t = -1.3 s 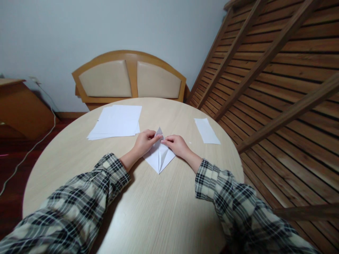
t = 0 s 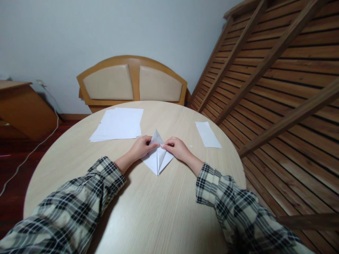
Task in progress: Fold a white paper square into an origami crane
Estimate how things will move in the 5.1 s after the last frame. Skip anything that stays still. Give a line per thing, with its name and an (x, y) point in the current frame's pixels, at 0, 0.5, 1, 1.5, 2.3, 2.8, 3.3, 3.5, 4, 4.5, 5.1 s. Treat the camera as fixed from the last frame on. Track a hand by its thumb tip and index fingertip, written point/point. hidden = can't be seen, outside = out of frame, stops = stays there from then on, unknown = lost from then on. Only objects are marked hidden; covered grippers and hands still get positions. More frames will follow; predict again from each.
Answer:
right hand: (161, 146)/(163, 149) (163, 144)/(163, 148) (166, 147)/(165, 148) (166, 146)/(166, 148) (168, 147)/(166, 148) (168, 147)/(167, 148) (170, 147)/(168, 150) (168, 148)/(166, 151) (167, 151)/(166, 153) (161, 155)/(163, 154) (161, 155)/(162, 154)

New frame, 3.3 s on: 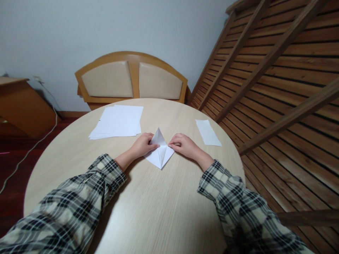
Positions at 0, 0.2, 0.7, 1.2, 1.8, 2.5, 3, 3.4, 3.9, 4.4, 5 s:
right hand: (170, 145)/(168, 148) (168, 146)/(166, 149) (167, 149)/(166, 151) (162, 153)/(163, 152) (161, 153)/(162, 152) (160, 164)/(163, 155) (161, 173)/(163, 156) (167, 145)/(172, 150) (163, 146)/(172, 151) (161, 152)/(171, 150) (159, 163)/(169, 151)

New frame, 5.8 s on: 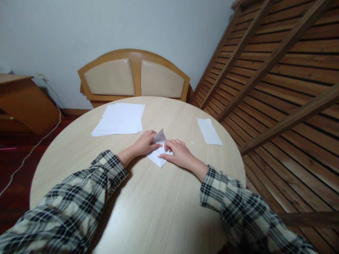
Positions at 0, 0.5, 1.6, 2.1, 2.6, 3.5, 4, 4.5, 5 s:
left hand: (160, 145)/(158, 143) (157, 143)/(156, 141) (159, 144)/(157, 142) (160, 143)/(156, 142) (160, 144)/(156, 143) (160, 144)/(155, 140) (158, 143)/(154, 140) (151, 143)/(152, 143) (149, 144)/(152, 145)
right hand: (158, 157)/(166, 152) (158, 158)/(165, 151) (170, 146)/(166, 146) (173, 149)/(165, 147) (169, 157)/(158, 158) (168, 153)/(159, 155) (164, 141)/(164, 140) (166, 143)/(163, 143) (168, 147)/(162, 148)

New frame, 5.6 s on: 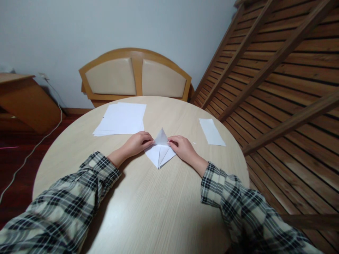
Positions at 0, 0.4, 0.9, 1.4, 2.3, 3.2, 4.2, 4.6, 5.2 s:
folded white origami paper: (160, 150) (161, 148) (161, 148) (161, 148) (162, 148) (161, 148) (161, 146) (164, 146) (169, 133)
left hand: (155, 142)/(154, 145) (155, 143)/(153, 138) (155, 142)/(156, 141) (152, 141)/(156, 141) (160, 164)/(160, 139) (162, 156)/(160, 138) (164, 158)/(158, 138) (164, 157)/(162, 137) (160, 148)/(170, 138)
right hand: (169, 143)/(166, 143) (168, 142)/(168, 142) (167, 142)/(166, 142) (167, 143)/(165, 142) (162, 155)/(164, 141) (161, 159)/(162, 143) (168, 144)/(168, 141) (171, 141)/(174, 137) (176, 133)/(178, 128)

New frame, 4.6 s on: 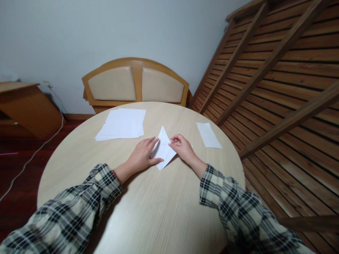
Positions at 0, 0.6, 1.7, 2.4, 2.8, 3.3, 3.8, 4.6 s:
folded white origami paper: (163, 149) (167, 137) (167, 146) (164, 156) (165, 158) (164, 158) (166, 164) (166, 168)
left hand: (163, 160)/(160, 141) (159, 151)/(168, 141) (158, 142)/(158, 147) (161, 146)/(157, 151) (163, 145)/(157, 151) (163, 144)/(161, 149) (166, 149)/(160, 155) (167, 153)/(161, 159)
right hand: (169, 144)/(172, 141) (173, 136)/(176, 132) (169, 139)/(168, 139) (162, 143)/(164, 143) (161, 143)/(162, 144) (162, 141)/(162, 143) (162, 140)/(165, 144) (175, 128)/(167, 139)

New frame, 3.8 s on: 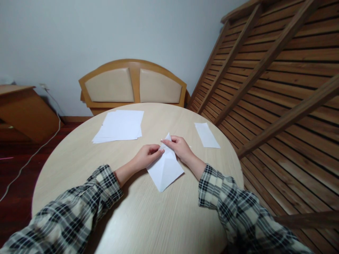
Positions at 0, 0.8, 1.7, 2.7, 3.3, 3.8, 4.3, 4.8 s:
folded white origami paper: (165, 166) (165, 170) (166, 150) (159, 151) (162, 156) stops
left hand: (164, 151)/(159, 157) (166, 155)/(160, 161) (158, 145)/(157, 151) (152, 142)/(151, 146) (159, 158)/(161, 149) unknown
right hand: (161, 141)/(164, 145) (173, 129)/(165, 141) (169, 137)/(176, 145) (165, 146)/(172, 153) (169, 153)/(168, 148) (175, 161)/(169, 154) (176, 159)/(169, 154) (177, 156)/(168, 151)

